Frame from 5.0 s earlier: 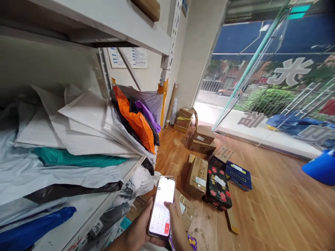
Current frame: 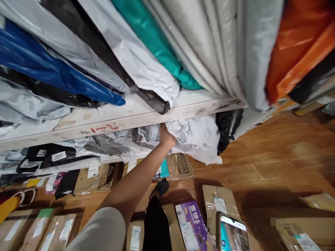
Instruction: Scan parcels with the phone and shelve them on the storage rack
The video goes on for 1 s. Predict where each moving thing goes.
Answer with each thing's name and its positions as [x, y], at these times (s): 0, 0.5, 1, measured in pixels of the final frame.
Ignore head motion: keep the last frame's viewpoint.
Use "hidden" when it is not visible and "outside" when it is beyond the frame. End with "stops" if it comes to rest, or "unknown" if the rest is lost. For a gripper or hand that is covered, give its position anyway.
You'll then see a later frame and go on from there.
smartphone: hidden [189, 143] [184, 125]

